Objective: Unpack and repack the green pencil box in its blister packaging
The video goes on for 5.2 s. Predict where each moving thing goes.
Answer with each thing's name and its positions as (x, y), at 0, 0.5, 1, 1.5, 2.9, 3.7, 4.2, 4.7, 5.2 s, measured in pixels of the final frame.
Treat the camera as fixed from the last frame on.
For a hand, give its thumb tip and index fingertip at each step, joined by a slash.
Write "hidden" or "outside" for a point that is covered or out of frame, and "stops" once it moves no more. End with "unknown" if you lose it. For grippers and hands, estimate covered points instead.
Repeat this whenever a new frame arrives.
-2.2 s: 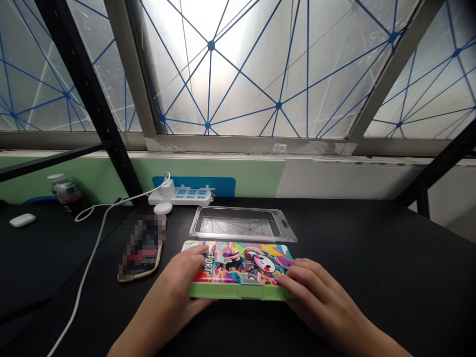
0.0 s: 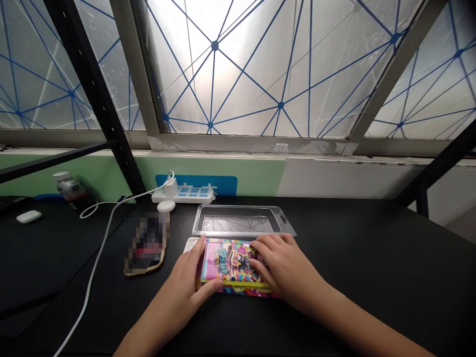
green cartoon pencil box: (244, 264) (244, 260) (247, 265) (246, 258) (246, 223) (240, 217) (235, 222) stops
colorful printed backing card: (242, 291) (242, 291) (242, 291) (242, 291) (242, 291) (255, 282) (293, 235) (314, 233) (318, 237)
left hand: (214, 275)/(206, 238) (214, 274)/(201, 229) (208, 271)/(203, 241) (196, 262)/(203, 240) (237, 223)/(230, 207) (237, 218)/(234, 208) (239, 218)/(230, 212) (239, 220)/(235, 209) (239, 222)/(235, 210)
right hand: (251, 258)/(250, 250) (243, 243)/(243, 240) (298, 321)/(281, 270) (302, 269)/(292, 247) (250, 258)/(245, 238) (250, 256)/(257, 253) (280, 212)/(282, 214) (285, 216)/(290, 221) (276, 219)/(277, 222)

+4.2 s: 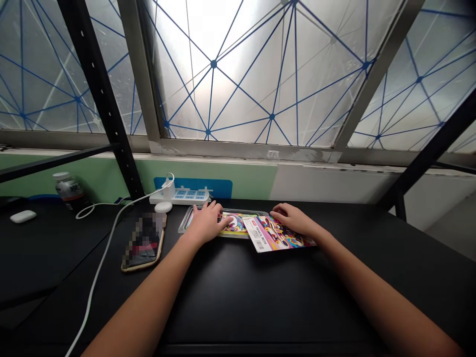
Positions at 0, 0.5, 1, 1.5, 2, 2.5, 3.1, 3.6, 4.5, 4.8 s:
green cartoon pencil box: (229, 222) (230, 222) (229, 222) (229, 222) (237, 230) (225, 227) hidden hidden (237, 220) (237, 219)
colorful printed backing card: (283, 234) (302, 232) (305, 235) (309, 233) (289, 234) (272, 232) (239, 228) (243, 227) (237, 237) (237, 236)
clear plastic blister tray: (229, 223) (231, 224) (231, 225) (231, 225) (237, 232) (226, 230) hidden hidden (237, 221) (237, 221)
left hand: (232, 217)/(224, 212) (233, 219)/(229, 209) (232, 220)/(229, 210) (232, 221)/(230, 212) (244, 218)/(241, 204) (202, 188)/(210, 195) (198, 187)/(210, 194) (227, 211)/(225, 203) (230, 231)/(226, 206) (229, 232)/(227, 207)
right hand: (270, 212)/(272, 214) (275, 216)/(280, 221) (267, 218)/(269, 222) (273, 216)/(275, 218) (253, 217)/(255, 217) (251, 227)/(249, 215) (206, 223)/(213, 211) (260, 219)/(264, 214) (251, 236)/(255, 233) (252, 236)/(249, 207)

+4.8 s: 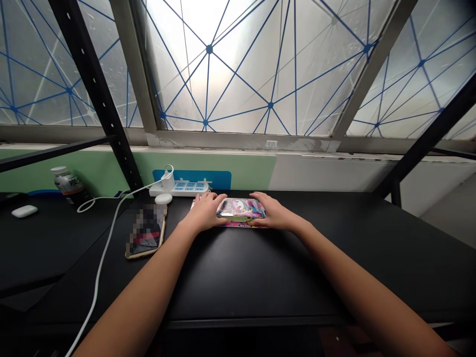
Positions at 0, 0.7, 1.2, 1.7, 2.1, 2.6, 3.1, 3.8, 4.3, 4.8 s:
green cartoon pencil box: (237, 209) (239, 208) (238, 206) hidden hidden hidden hidden (227, 210) (230, 207) (234, 207)
colorful printed backing card: (237, 224) (239, 193) (240, 200) (235, 210) (233, 210) (251, 211) (267, 211) (290, 215) (273, 241) (238, 237)
left hand: (228, 221)/(227, 197) (234, 221)/(236, 194) (236, 216)/(234, 202) (240, 221)/(232, 213) (237, 224)/(226, 199) (237, 222)/(226, 198) (228, 206)/(222, 197) (223, 207)/(221, 197) (223, 205)/(218, 195) (226, 206)/(224, 201)
right hand: (251, 224)/(248, 197) (249, 215)/(256, 192) (251, 216)/(250, 204) (247, 223)/(240, 208) (237, 235)/(232, 209) (257, 216)/(255, 214) (255, 227)/(244, 207) (271, 219)/(256, 208) (243, 252)/(228, 240) (197, 263)/(197, 235)

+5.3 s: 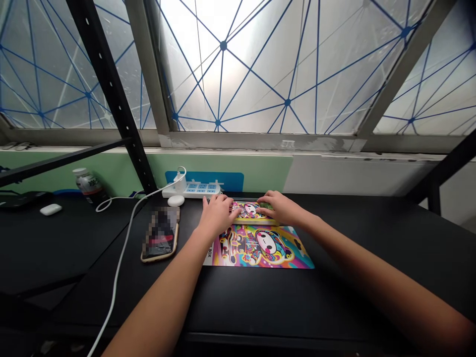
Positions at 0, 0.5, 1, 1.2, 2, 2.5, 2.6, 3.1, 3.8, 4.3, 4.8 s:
green cartoon pencil box: (247, 212) (244, 209) (253, 233) (254, 245) (269, 247) (266, 241) (266, 241) (259, 242) (250, 236) (253, 241) (257, 243)
left hand: (239, 207)/(235, 203) (239, 202)/(229, 192) (230, 240)/(238, 225) (224, 260)/(232, 242) (236, 269)/(221, 211) (238, 245)/(227, 232) (234, 240)/(227, 232) (228, 241)/(218, 233) (234, 259)/(216, 212) (223, 237)/(218, 222) (221, 238)/(215, 219)
right hand: (255, 208)/(256, 204) (256, 212)/(262, 202) (301, 242)/(286, 228) (298, 263)/(280, 250) (301, 218)/(294, 220) (299, 259)/(296, 237) (298, 260)/(298, 235) (288, 227)/(287, 227) (249, 224)/(252, 225) (283, 281)/(282, 271) (304, 264)/(294, 232)

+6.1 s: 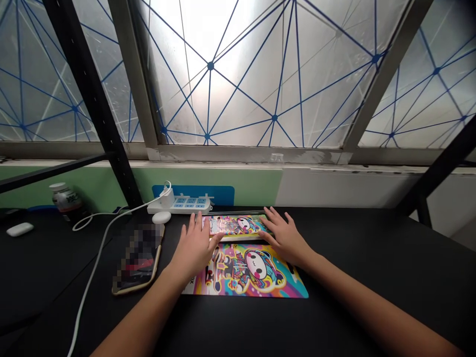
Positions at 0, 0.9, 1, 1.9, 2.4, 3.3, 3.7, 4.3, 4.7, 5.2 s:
green cartoon pencil box: (237, 226) (231, 225) (230, 225) (228, 239) (228, 240) (244, 245) (234, 243) hidden hidden hidden
colorful printed backing card: (242, 271) (250, 292) (252, 291) (306, 251) (319, 247) (310, 255) (301, 252) (250, 244) stops
clear plastic blister tray: (238, 226) (232, 225) (231, 225) (230, 240) (229, 241) (244, 245) (234, 244) hidden hidden hidden
left hand: (220, 231)/(210, 218) (229, 223)/(222, 211) (227, 224)/(221, 211) (228, 239)/(223, 223) (227, 240)/(223, 223) (237, 228)/(239, 223) (203, 206)/(214, 207) (195, 204)/(207, 207) (207, 227)/(200, 207) (208, 214)/(200, 209)
right hand: (259, 231)/(258, 218) (244, 260)/(254, 259) (247, 257)/(256, 257) (277, 230)/(281, 237) (285, 226)/(290, 230) (274, 228)/(280, 233) (282, 243)/(278, 226) (219, 237)/(222, 219) (267, 228)/(269, 228) (262, 228)/(268, 224)

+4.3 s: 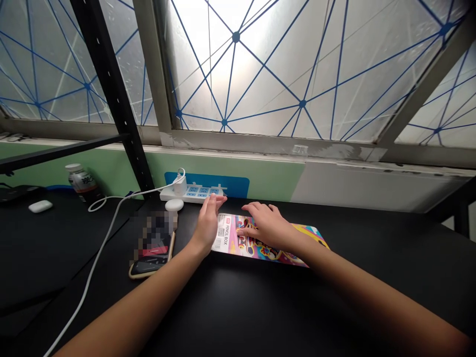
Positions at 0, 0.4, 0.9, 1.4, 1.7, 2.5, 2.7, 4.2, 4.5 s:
green cartoon pencil box: hidden hidden hidden (261, 218) (256, 230) (265, 231) (263, 232) (242, 233) (240, 233)
colorful printed backing card: (268, 240) (267, 240) (266, 238) (261, 230) (255, 246) (265, 212) (263, 210) (293, 239) (307, 244)
clear plastic blister tray: hidden hidden hidden (261, 218) (256, 231) (265, 231) (263, 232) (239, 232) (239, 232)
left hand: (213, 195)/(225, 198) (223, 219)/(215, 198) (225, 206)/(215, 201) (216, 197)/(226, 202) (236, 206)/(235, 218) (242, 243)/(257, 213) (254, 245)/(257, 207) (261, 254)/(246, 217) (258, 248)/(245, 218)
right hand: (237, 231)/(238, 212) (288, 225)/(288, 225) (284, 225)/(289, 221) (291, 231)/(303, 232) (297, 253)/(290, 250) (284, 249)/(282, 212) (283, 250)/(283, 208) (291, 252)/(286, 238) (261, 262)/(253, 231)

